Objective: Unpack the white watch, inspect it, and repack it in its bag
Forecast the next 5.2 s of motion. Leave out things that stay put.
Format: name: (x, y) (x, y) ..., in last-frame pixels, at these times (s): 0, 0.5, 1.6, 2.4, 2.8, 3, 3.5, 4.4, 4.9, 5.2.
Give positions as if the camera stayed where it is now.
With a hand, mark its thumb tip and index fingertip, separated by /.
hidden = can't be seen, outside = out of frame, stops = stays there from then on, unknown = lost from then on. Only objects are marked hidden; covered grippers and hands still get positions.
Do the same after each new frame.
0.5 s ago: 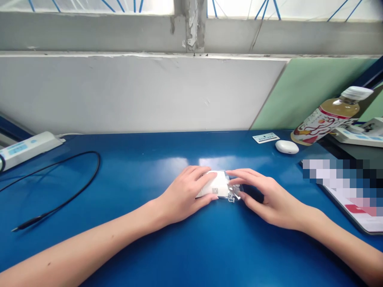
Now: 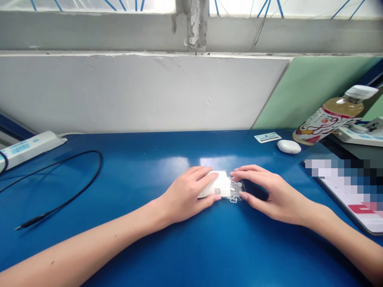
white wristwatch: hidden hidden hidden hidden hidden hidden (238, 174) (229, 186) stops
clear plastic bag with white card and round tag: (218, 184) (219, 183) (218, 185) (218, 186) (218, 184) (221, 184) (229, 177) (230, 192) stops
left hand: (218, 197)/(219, 176) (218, 200)/(219, 174) (216, 206)/(218, 175) (217, 202)/(220, 175) (215, 197)/(219, 175) (216, 198)/(221, 176) (215, 199)/(225, 175) (213, 197)/(224, 185) (203, 184)/(218, 179) (197, 179)/(211, 176)
right hand: (243, 193)/(230, 179) (247, 203)/(234, 176) (239, 196)/(226, 187) (227, 210)/(222, 184) (234, 195)/(223, 183) (242, 178)/(227, 167) (256, 167)/(248, 167) (242, 175)/(232, 166) (236, 200)/(225, 170) (238, 196)/(224, 173)

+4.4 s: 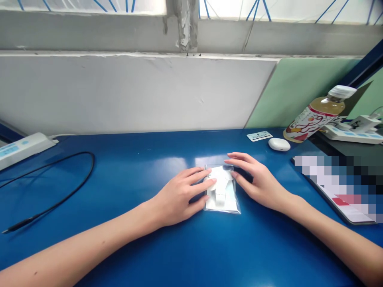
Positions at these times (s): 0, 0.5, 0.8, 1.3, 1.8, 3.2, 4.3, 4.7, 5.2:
left hand: (206, 195)/(217, 183) (196, 182)/(210, 177) (190, 177)/(204, 174) (193, 176)/(197, 167) (194, 177)/(199, 171) (196, 176)/(197, 159) (210, 209)/(210, 169) stops
right hand: (234, 172)/(224, 164) (228, 197)/(217, 168) (230, 193)/(217, 171) (231, 199)/(221, 165) stops

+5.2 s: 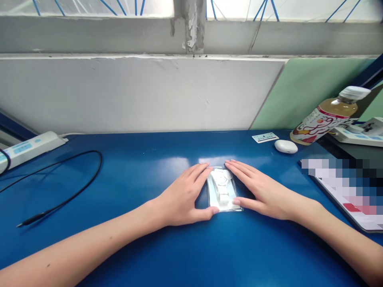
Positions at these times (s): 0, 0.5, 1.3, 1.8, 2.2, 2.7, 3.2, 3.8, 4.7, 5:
clear plastic bag with white card and round tag: (223, 189) (223, 187) (216, 184) (217, 182) (219, 182) (220, 181) (219, 184) (221, 188) (219, 186) (218, 186)
left hand: (215, 210)/(215, 170) (212, 206)/(214, 170) (213, 197)/(211, 170) (212, 196)/(206, 168) (213, 190)/(205, 173) (207, 190)/(214, 164) (212, 197)/(209, 172) (213, 201)/(211, 174) (209, 198)/(206, 174) (212, 201)/(209, 171)
right hand: (234, 201)/(226, 166) (235, 198)/(226, 167) (233, 197)/(226, 168) (236, 198)/(226, 165) (241, 185)/(226, 177) (237, 177)/(233, 171) (234, 197)/(225, 169) (237, 187)/(223, 174) (240, 184)/(235, 184) (239, 185)/(231, 181)

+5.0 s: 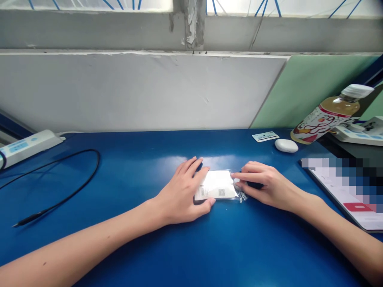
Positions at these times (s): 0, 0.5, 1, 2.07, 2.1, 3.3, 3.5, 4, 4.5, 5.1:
white wristwatch: hidden (235, 181) (233, 178) (239, 180) (238, 181) (246, 168) (243, 180) (234, 139) (216, 151) (214, 147)
clear plastic bag with white card and round tag: (218, 185) (215, 185) (215, 182) (214, 183) (214, 184) (214, 183) (208, 181) stops
left hand: (211, 200)/(208, 170) (212, 198)/(211, 174) (209, 193)/(209, 172) (211, 195)/(210, 175) (211, 195)/(210, 175) (210, 182)/(208, 151) (221, 201)/(230, 182) (221, 174)/(235, 188) (230, 182)/(237, 196) (227, 176)/(231, 190)
right hand: (239, 184)/(230, 180) (235, 191)/(228, 183) (240, 182)/(232, 175) (240, 190)/(230, 177) (239, 190)/(229, 176) (255, 172)/(245, 160) (247, 188)/(241, 174) (217, 143)/(218, 155) (221, 131)/(196, 140) (217, 136)/(199, 139)

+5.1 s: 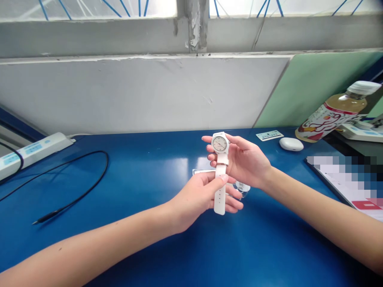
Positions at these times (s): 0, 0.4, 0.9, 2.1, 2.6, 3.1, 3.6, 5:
white wristwatch: (220, 146) (224, 145) (237, 136) (223, 154) (224, 156) (229, 161) (228, 157) (226, 157)
left hand: (234, 174)/(238, 187) (232, 169)/(240, 188) (246, 191)/(245, 187) (232, 169)/(242, 186) (232, 171)/(243, 187) (239, 181)/(248, 193) (234, 174)/(245, 193) (232, 173)/(241, 185)
right hand: (223, 135)/(206, 139) (219, 143)/(209, 145) (234, 125)/(223, 123) (227, 135)/(207, 133) (226, 135)/(205, 139) (220, 138)/(202, 149) (222, 136)/(203, 139) (223, 134)/(207, 138)

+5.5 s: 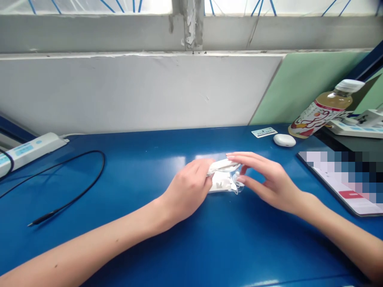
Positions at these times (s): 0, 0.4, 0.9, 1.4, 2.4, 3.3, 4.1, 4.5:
white wristwatch: (223, 166) (227, 174) (224, 173) (246, 173) (234, 172) hidden hidden hidden
left hand: (208, 175)/(217, 167) (213, 180)/(222, 174) (216, 182)/(221, 159) (222, 193)/(217, 169) (222, 189)/(219, 170) (222, 189)/(219, 170) (225, 199)/(218, 168) (225, 201)/(217, 167)
right hand: (239, 178)/(227, 157) (239, 185)/(224, 175) (244, 181)/(226, 172) (256, 178)/(246, 176) (244, 176)/(237, 173) (245, 178)/(234, 172) (246, 173)/(236, 163) (240, 193)/(226, 173)

